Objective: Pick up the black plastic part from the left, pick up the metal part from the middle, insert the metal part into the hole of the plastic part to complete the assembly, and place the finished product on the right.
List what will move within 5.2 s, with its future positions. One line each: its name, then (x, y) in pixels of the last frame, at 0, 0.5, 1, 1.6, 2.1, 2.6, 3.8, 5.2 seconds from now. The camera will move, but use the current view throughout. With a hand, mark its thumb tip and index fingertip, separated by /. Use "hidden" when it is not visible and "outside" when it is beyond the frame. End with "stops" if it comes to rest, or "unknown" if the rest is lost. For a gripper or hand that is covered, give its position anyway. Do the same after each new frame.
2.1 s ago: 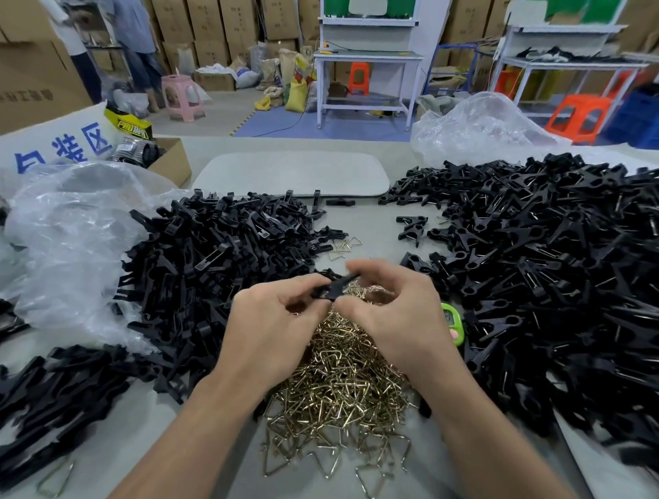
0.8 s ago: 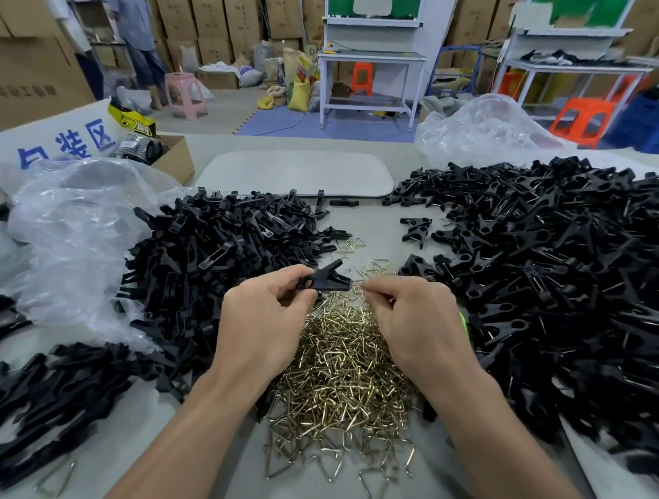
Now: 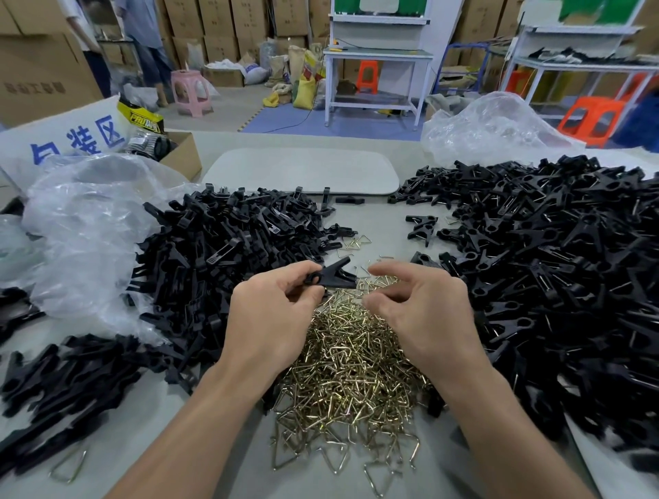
black plastic clip: (333, 276) (334, 277) (335, 279) (351, 287) (346, 280) (331, 273) (351, 286) (350, 283)
brass wire spring: (371, 285) (378, 278) (380, 276) (391, 268) (387, 265) (365, 296) (379, 279) (370, 280)
left hand: (324, 286)/(330, 260) (326, 287)/(330, 260) (329, 287)/(332, 260) (342, 298)/(357, 270) (338, 295)/(346, 272) (325, 284)/(324, 246) (341, 297)/(350, 275) (341, 293)/(352, 265)
right hand: (362, 293)/(368, 262) (375, 288)/(373, 260) (377, 281)/(377, 259) (396, 260)/(408, 235) (390, 259)/(408, 231) (371, 306)/(362, 300) (370, 276)/(381, 262) (371, 280)/(374, 263)

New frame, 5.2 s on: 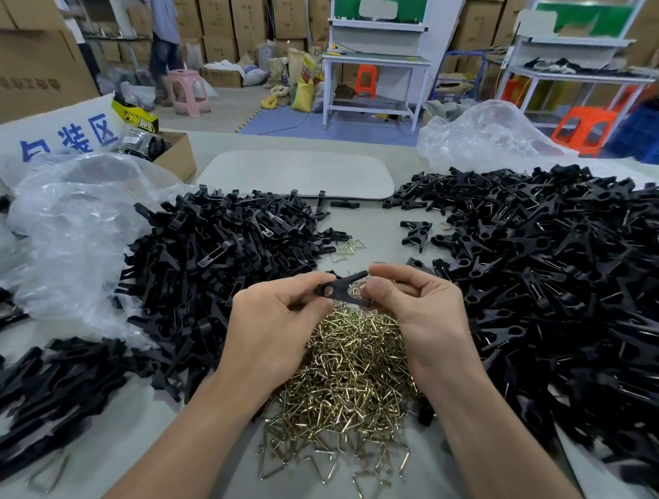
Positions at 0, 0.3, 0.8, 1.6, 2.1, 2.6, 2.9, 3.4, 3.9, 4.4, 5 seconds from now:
black plastic clip: (342, 289) (346, 292) (349, 288) (387, 279) hidden hidden hidden hidden hidden hidden hidden
black plastic clip: hidden hidden hidden hidden (308, 306) (333, 292) (345, 300) (340, 298) (344, 304) (351, 302) (324, 276)
left hand: (333, 299)/(344, 271) (335, 304)/(347, 279) (338, 302)/(343, 268) (265, 262)/(274, 248) (300, 303)/(297, 287) (319, 301)/(326, 283) (331, 302)/(341, 292) (335, 304)/(338, 281) (345, 306)/(351, 286) (333, 291)/(345, 281) (321, 289)/(328, 276)
right hand: (363, 286)/(366, 269) (359, 285)/(365, 269) (359, 271)/(324, 280) (400, 254)/(372, 273) (344, 284)/(327, 270) (344, 298)/(357, 286) (340, 308)/(331, 288) (332, 306)/(328, 284) (339, 311)/(327, 301) (334, 312)/(326, 293) (359, 309)/(350, 293)

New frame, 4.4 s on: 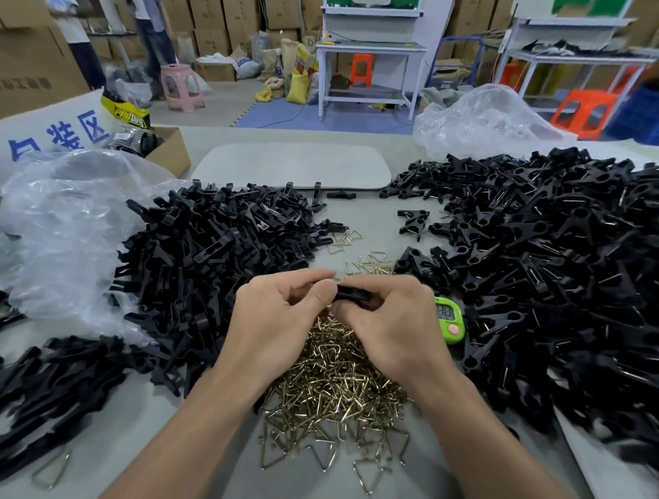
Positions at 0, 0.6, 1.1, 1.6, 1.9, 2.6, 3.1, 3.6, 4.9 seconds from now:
black plastic clip: (348, 293) (320, 268) (314, 269) (317, 271) (315, 272) (317, 274) (318, 277) (340, 285) (365, 274)
brass wire spring: hidden hidden (356, 285) (363, 284) (354, 293) (374, 285) (366, 282) (364, 283) (376, 283)
left hand: (330, 282)/(342, 272) (318, 281)/(324, 267) (315, 279)/(324, 266) (315, 281)/(317, 257) (313, 281)/(321, 263) (314, 285)/(313, 259) (314, 287)/(318, 267) (330, 298)/(340, 270) (301, 281)/(286, 206)
right hand: (332, 303)/(322, 285) (357, 300)/(348, 285) (360, 287)/(353, 289) (356, 298)/(361, 293) (352, 295)/(354, 296) (364, 295)/(364, 290) (366, 283)/(365, 277) (360, 284)/(382, 237) (372, 267)/(349, 266)

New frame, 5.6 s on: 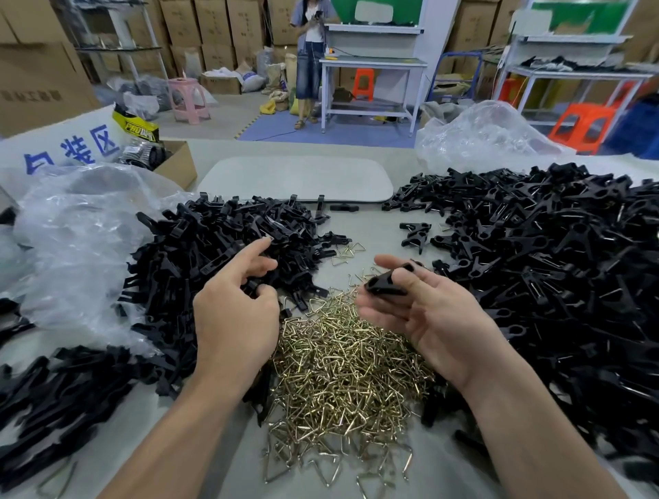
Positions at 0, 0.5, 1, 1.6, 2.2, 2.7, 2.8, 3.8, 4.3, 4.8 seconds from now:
black plastic clip: hidden hidden (297, 299) (319, 284) (332, 292) (333, 298) (338, 298) (343, 303) (322, 281) (319, 283)
brass wire spring: hidden hidden hidden hidden hidden hidden hidden hidden (362, 305) (372, 284)
left hand: (260, 288)/(272, 240) (287, 298)/(288, 300) (295, 314)/(288, 311) (320, 290)/(311, 253) (336, 308)/(339, 257) (339, 316)/(344, 257) (338, 315)/(346, 261) (329, 308)/(337, 285) (312, 285)/(315, 267) (313, 287)/(316, 265)
right hand: (393, 281)/(375, 267) (322, 285)/(310, 260) (317, 269)/(307, 265) (341, 299)/(328, 281) (342, 300)/(337, 288) (337, 307)/(328, 306) (342, 309)/(335, 307) (364, 287)/(358, 302) (365, 311)/(362, 321) (377, 294)/(361, 281)

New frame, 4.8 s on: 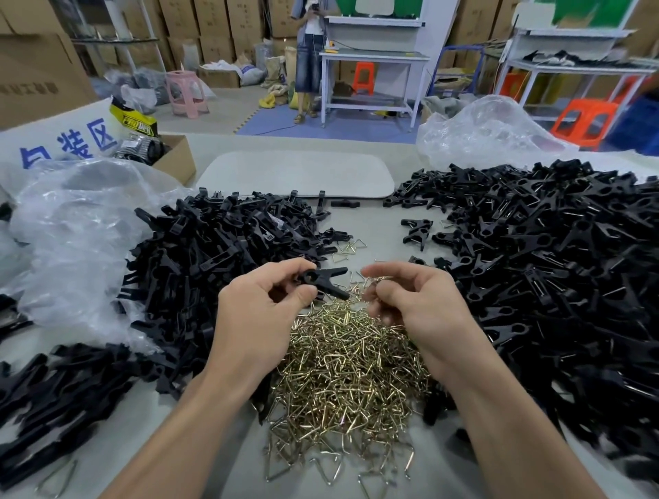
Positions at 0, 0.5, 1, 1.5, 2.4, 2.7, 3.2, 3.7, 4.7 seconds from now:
black plastic clip: (322, 281) (331, 282) (331, 283) (339, 285) (356, 299) (362, 282) (425, 236) hidden hidden
brass wire spring: (375, 282) (373, 282) (365, 279) (367, 277) (366, 303) hidden hidden hidden hidden
black plastic clip: hidden hidden hidden hidden hidden hidden hidden (290, 294) (306, 283)
left hand: (316, 285)/(320, 263) (324, 291)/(328, 266) (324, 294)/(326, 268) (330, 301)/(335, 270) (344, 311)/(345, 273) (290, 277)/(290, 236) (255, 276)/(269, 243) (287, 305)/(281, 267) (312, 283)/(319, 274)
right hand: (380, 291)/(364, 278) (372, 291)/(373, 283) (361, 282)/(366, 271) (364, 282)/(368, 278) (361, 298)/(317, 285) (359, 282)/(338, 278) (419, 244)/(392, 225) (308, 301)/(298, 279) (364, 299)/(360, 301)

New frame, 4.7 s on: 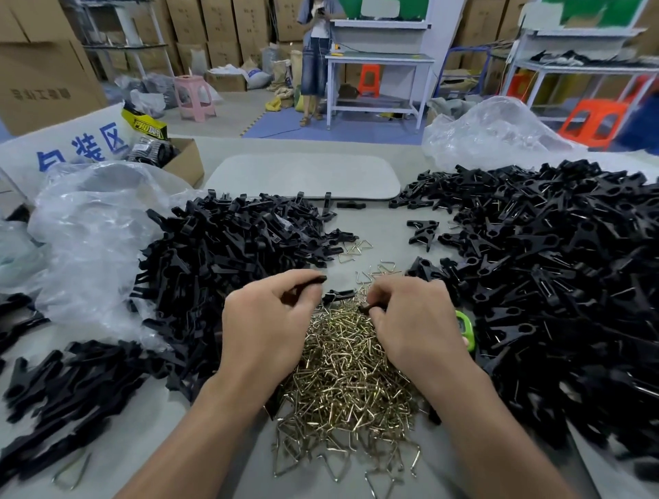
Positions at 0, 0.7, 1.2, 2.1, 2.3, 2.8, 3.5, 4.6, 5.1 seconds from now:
black plastic clip: (312, 283) (333, 285) (338, 286) (344, 290) (342, 289) (348, 288) (349, 289) (341, 298) (343, 299)
left hand: (318, 283)/(325, 275) (322, 294)/(330, 287) (330, 302)/(332, 255) (337, 305)/(343, 273) (336, 303)/(342, 273) (343, 300)/(352, 270) (335, 308)/(348, 270) (337, 303)/(355, 282) (338, 306)/(353, 288)
right hand: (370, 300)/(365, 301) (347, 291)/(329, 283) (344, 287)/(326, 284) (351, 295)/(336, 301) (347, 297)/(332, 296) (354, 295)/(340, 301) (352, 296)/(344, 305) (343, 305)/(338, 315) (346, 307)/(345, 318)

